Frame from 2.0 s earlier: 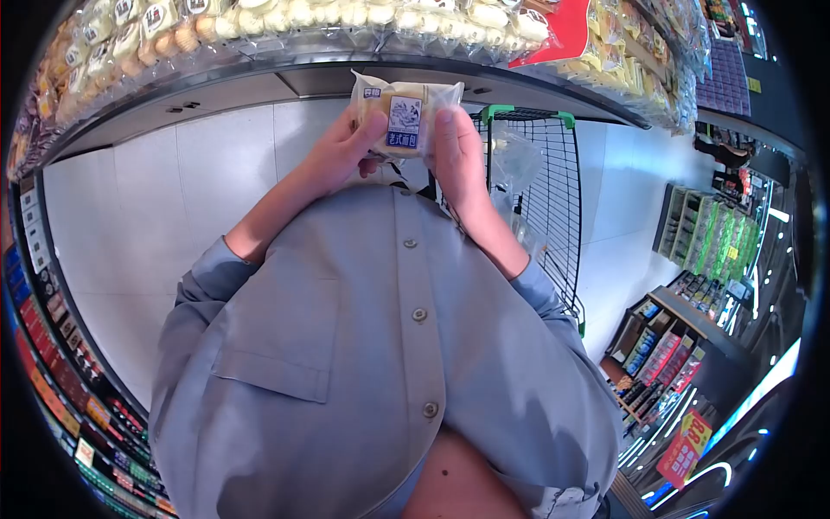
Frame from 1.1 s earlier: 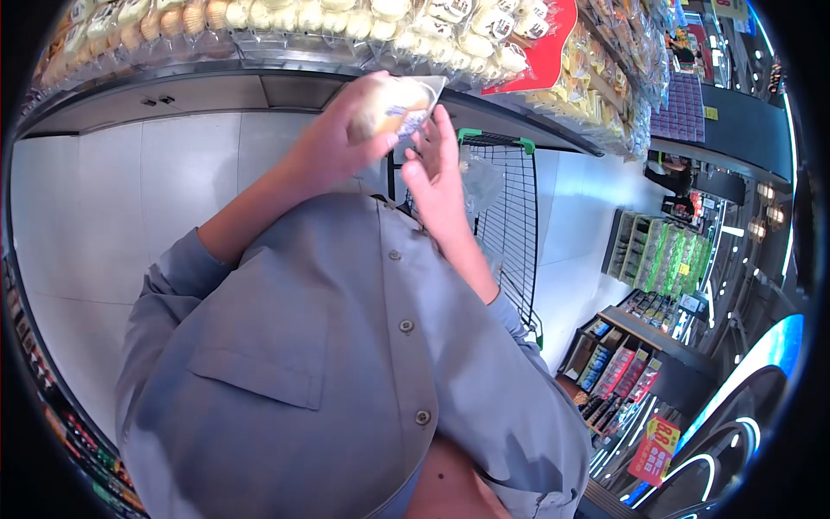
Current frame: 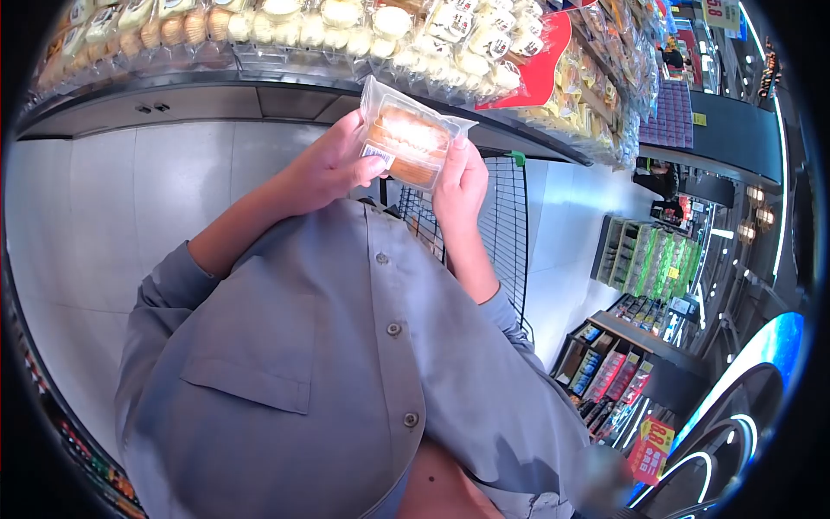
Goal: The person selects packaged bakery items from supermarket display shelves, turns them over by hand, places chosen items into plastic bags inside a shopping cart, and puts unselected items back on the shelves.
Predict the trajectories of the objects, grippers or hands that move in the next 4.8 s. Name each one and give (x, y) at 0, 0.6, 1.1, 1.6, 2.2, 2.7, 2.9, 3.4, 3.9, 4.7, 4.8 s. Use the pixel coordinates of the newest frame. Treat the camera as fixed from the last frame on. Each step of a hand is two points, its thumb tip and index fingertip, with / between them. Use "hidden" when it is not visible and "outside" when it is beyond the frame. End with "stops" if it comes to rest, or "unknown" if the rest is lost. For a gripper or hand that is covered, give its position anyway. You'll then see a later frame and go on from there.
clear bread packet with blue label: (409, 138) (413, 136) (405, 123) (438, 109) (454, 53) (398, 91) (396, 110) (392, 124) (400, 135) (453, 108) (460, 98)
left hand: (383, 162)/(390, 121) (382, 142)/(388, 109) (389, 118)/(398, 102) (443, 97)/(445, 80) (438, 37)/(435, 12) (370, 55)/(395, 50) (368, 71)/(396, 66) (363, 82)/(392, 82) (376, 90)/(403, 92) (463, 161)/(465, 56) (471, 155)/(492, 44)
right hand: (459, 138)/(436, 146) (459, 144)/(433, 153) (431, 158)/(412, 174) (482, 112)/(452, 95) (503, 66)/(482, 54) (445, 93)/(426, 104) (445, 116)/(428, 125) (437, 134)/(423, 146) (441, 144)/(429, 159) (474, 101)/(459, 95) (468, 87)/(450, 82)

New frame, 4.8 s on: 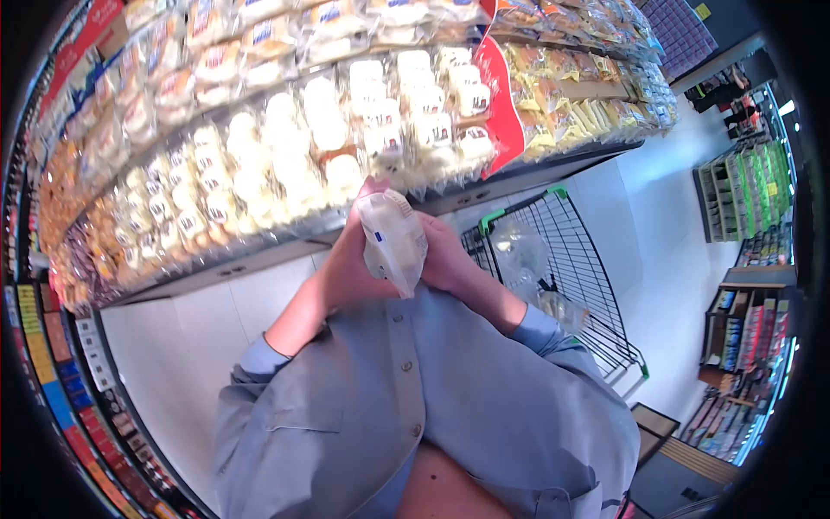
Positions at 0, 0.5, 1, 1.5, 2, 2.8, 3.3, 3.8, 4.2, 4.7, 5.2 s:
clear bread packet with blue label: (392, 240) (404, 61) outside outside outside (442, 41) (433, 92) (409, 7) outside stops
left hand: (412, 292)/(379, 185) (402, 84)/(400, 5) outside outside outside (460, 67)/outside (426, 135)/(398, 53) (404, 28)/outside outside outside (464, 50)/(473, 15)
right hand: (408, 214)/(389, 220) (469, 130)/(463, 140) (511, 109)/(516, 86) (510, 112)/(515, 88) (512, 110)/(517, 85) (460, 128)/(468, 86) (453, 110)/(438, 94) (465, 116)/(442, 107) (510, 122)/(499, 118) (535, 98)/(527, 99) (544, 103)/(537, 104)

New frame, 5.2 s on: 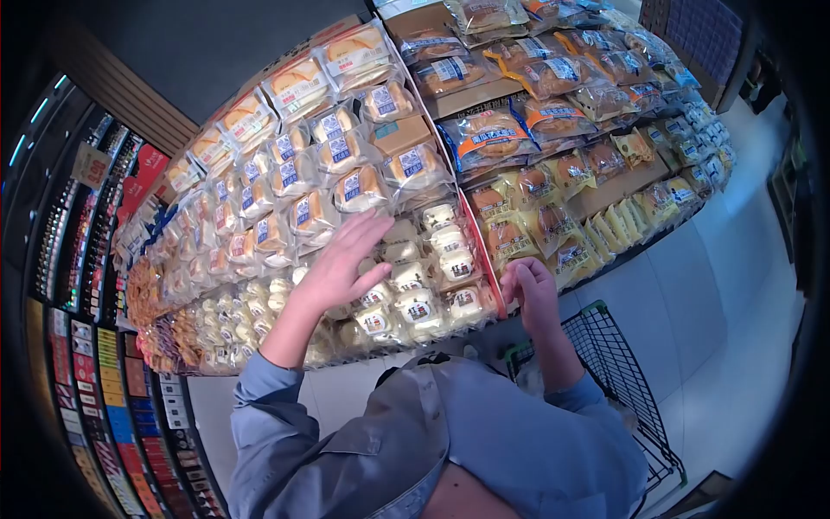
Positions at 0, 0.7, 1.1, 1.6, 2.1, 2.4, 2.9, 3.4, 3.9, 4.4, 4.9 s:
thin clear plastic bag: (562, 361) (562, 361) (562, 361) (562, 361) (562, 361) (562, 361) (562, 361) (562, 361) (552, 368) (546, 368) (549, 374)
left hand: (388, 265)/(392, 220) (379, 347)/(383, 334) (377, 362)/(386, 347) (359, 410)/(367, 399) (351, 416)/(359, 408) (363, 428)/(372, 421) (371, 425)/(382, 416) (411, 419)/(423, 409) (440, 427)/(451, 416) (434, 418)/(444, 406) (435, 416)/(445, 404)
right hand: (520, 265)/(512, 269) (520, 255)/(511, 258) (513, 291)/(502, 293) (479, 388)/(478, 380) (501, 432)/(515, 424) (520, 430)/(527, 433) (520, 430)/(527, 433) (523, 425)/(530, 427) (528, 374)/(528, 374) (516, 380)/(518, 381) (522, 385)/(524, 385)

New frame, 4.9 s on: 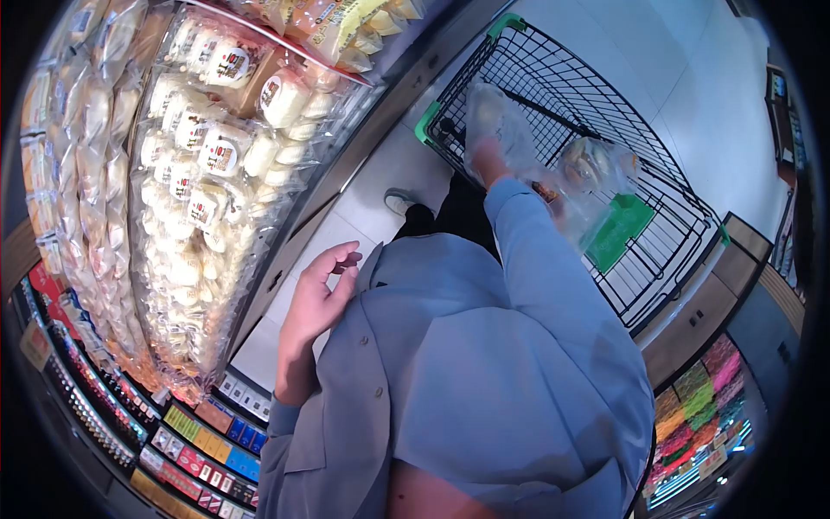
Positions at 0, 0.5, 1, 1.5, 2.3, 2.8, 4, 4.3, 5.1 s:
clear bread packet with blue label: (486, 130) (488, 134) (261, 295) (249, 307) (251, 308) (283, 307) (261, 317) (257, 320) (120, 359)
thin clear plastic bag: (499, 130) (499, 170) hidden hidden hidden hidden hidden hidden hidden
left hand: (353, 271)/(356, 247) (336, 261)/(337, 230) (201, 304)/(251, 239) (211, 341)/(217, 272) (226, 330)/(225, 269) (278, 339)/(239, 275) (217, 336)/(211, 279) (192, 322)/(197, 268) (135, 396)/(102, 342)
right hand: (474, 156)/(477, 156) (503, 133)/(504, 136) (345, 308)/(318, 318) (287, 311)/(275, 275) (310, 320)/(266, 263) (295, 324)/(277, 270) (266, 309)/(260, 277) (253, 308)/(238, 280) (118, 361)/(114, 327)

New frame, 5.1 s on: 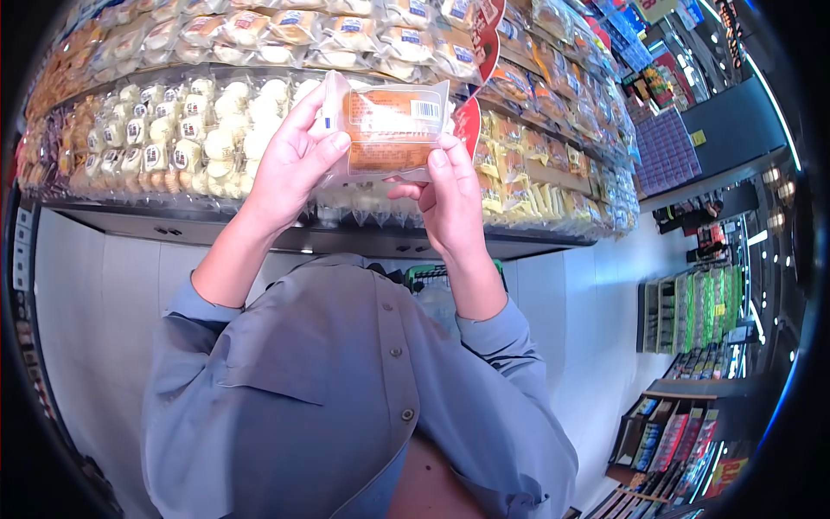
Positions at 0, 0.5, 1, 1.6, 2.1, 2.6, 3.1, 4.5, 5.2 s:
clear bread packet with blue label: (392, 130) (334, 123) (348, 124) (371, 144) (377, 145) (366, 167) (367, 175) (443, 172) (461, 15)
left hand: (353, 133)/(342, 81) (293, 137)/(285, 86) (315, 139)/(304, 82) (320, 147)/(340, 108) (321, 150)/(339, 114) (361, 209)/(348, 106) (362, 212)/(349, 109) (427, 203)/(452, 154) (465, 38)/(477, 18)
right hand: (436, 149)/(420, 135) (383, 142)/(366, 128) (396, 138)/(376, 120) (412, 157)/(396, 131) (418, 153)/(401, 131) (374, 178)/(345, 173) (421, 178)/(377, 162) (469, 213)/(419, 223) (480, 332)/(461, 321)

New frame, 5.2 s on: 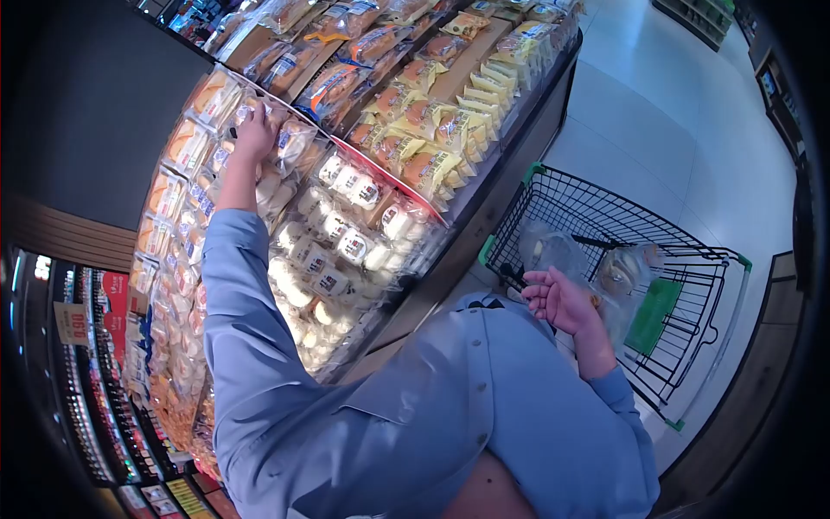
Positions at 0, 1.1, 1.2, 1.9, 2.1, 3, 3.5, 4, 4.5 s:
small wrapped white cake: hidden (540, 242) (540, 242) hidden hidden (489, 269) (387, 306) (383, 312) (398, 298)
thin clear plastic bag: (550, 252) (548, 250) (541, 249) (546, 271) (545, 268) (533, 299) hidden hidden hidden
left hand: (274, 121)/(259, 101) (534, 273)/(525, 260) (531, 266)/(519, 255) (546, 288)/(551, 270) (536, 288)/(539, 269) (442, 298)/(444, 287) (395, 313)/(388, 293) (374, 331)/(371, 310) (383, 309)/(383, 295)
right hand: (554, 267)/(528, 277) (528, 286)/(526, 279) (526, 288)/(523, 283) (534, 266)/(534, 262) (538, 267)/(538, 263) (509, 259)/(519, 258) (431, 269)/(428, 290) (407, 293)/(393, 290) (412, 284)/(397, 274)

